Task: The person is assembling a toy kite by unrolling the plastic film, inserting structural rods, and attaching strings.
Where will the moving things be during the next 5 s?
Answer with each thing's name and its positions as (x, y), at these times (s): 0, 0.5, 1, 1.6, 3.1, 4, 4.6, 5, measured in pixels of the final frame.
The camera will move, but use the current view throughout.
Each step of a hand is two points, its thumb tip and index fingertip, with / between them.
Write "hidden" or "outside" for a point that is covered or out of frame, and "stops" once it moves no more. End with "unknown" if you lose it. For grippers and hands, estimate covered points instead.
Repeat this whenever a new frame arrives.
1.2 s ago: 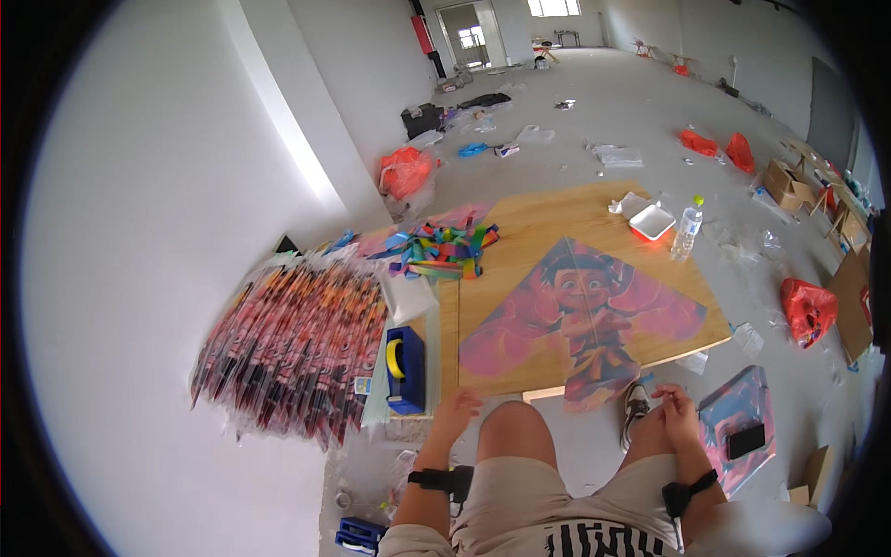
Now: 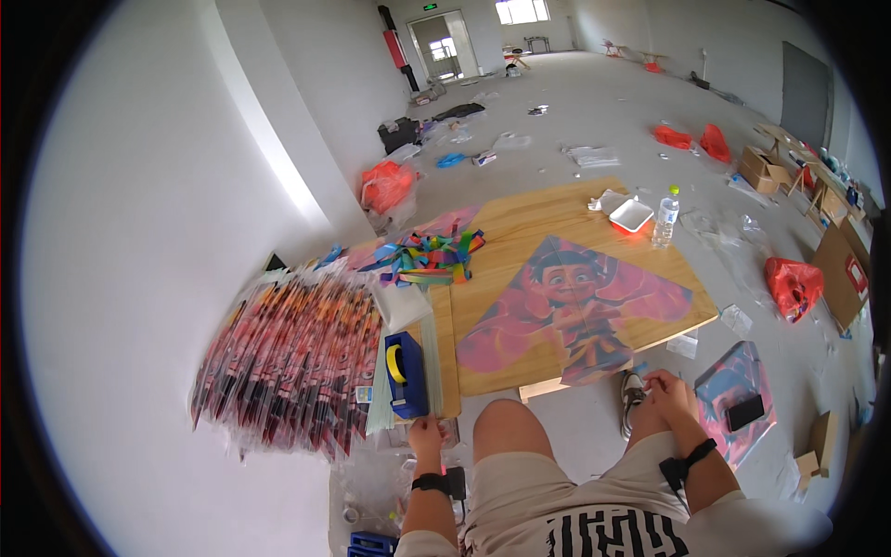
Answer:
thin white kite rod: hidden hidden (572, 377) (600, 350) (585, 302) stops
left hand: (431, 412)/(438, 422) (433, 424)/(441, 436) (539, 469)/(535, 478) (582, 446)/(575, 453) (585, 332)/(587, 319) stops
right hand: (654, 381)/(646, 380) (653, 383)/(645, 381) (624, 406)/(614, 399) (597, 414)/(594, 415) (616, 372)/(618, 364) (608, 366)/(611, 358) stops

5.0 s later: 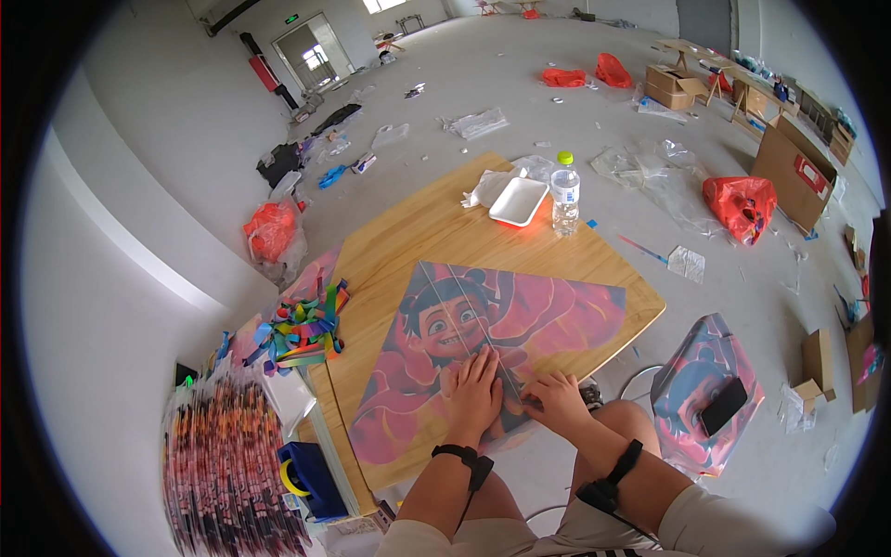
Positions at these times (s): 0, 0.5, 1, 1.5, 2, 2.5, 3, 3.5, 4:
left hand: (497, 381)/(495, 354) (498, 381)/(497, 357) (495, 381)/(493, 356) (497, 383)/(494, 355) (496, 383)/(495, 357) (495, 382)/(493, 356) (439, 382)/(437, 364) (324, 501)/(327, 496) (302, 481)/(328, 485)
right hand: (528, 409)/(528, 399) (528, 409)/(527, 399) (528, 410)/(527, 398) (527, 411)/(526, 397) (527, 411)/(526, 397) (527, 410)/(526, 397) (527, 406)/(526, 394) (564, 383)/(558, 379) (571, 429)/(564, 434)

